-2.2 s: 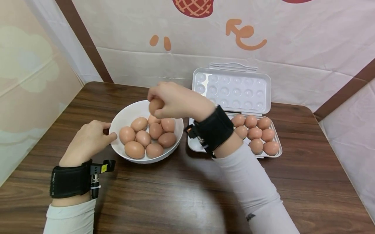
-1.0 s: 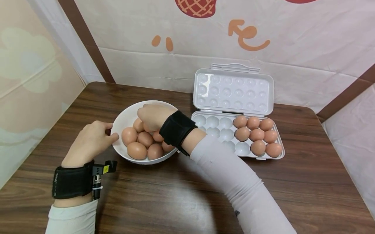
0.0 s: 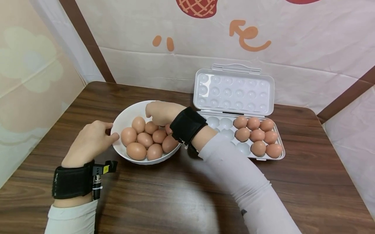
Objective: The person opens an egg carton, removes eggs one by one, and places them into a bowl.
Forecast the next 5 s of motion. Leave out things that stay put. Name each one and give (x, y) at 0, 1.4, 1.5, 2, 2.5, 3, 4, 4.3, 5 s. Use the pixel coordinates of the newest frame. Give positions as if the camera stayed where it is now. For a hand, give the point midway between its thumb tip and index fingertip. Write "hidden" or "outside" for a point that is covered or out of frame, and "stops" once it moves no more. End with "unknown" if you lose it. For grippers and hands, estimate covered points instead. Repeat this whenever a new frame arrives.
brown egg: (243, 135) (241, 135) (241, 135) (240, 135) (242, 133) (240, 126) (188, 114) (167, 108) (148, 113)
right hand: (143, 121) (229, 130) (231, 132) (238, 134) (237, 133) (229, 124) (177, 114) (156, 108) (138, 112)

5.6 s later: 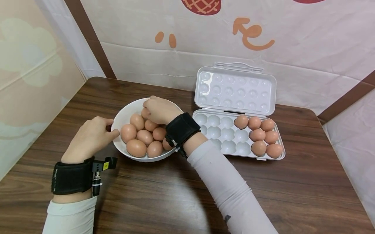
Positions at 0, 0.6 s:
right hand: (139, 113) (144, 105)

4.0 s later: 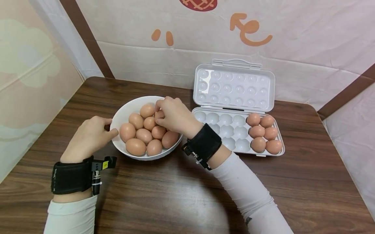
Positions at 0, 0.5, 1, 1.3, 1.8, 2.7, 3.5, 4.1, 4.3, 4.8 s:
brown egg: (258, 145) (258, 145) (258, 145) (258, 145) (258, 145) (258, 144) (259, 136) (238, 126) (226, 119) (189, 102)
right hand: (150, 116) (151, 116) (172, 110) (201, 111) (250, 127) (252, 142) (251, 134) (230, 123) (217, 116) (180, 101)

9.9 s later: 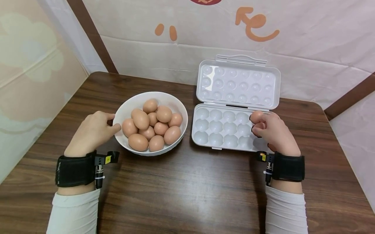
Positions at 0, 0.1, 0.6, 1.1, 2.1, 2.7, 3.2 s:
brown egg: (258, 129) (258, 129) (258, 127) (257, 115) (211, 102) (158, 94) hidden
right hand: (248, 127) (249, 129) (248, 127) (246, 112) (200, 100) (145, 93) unknown

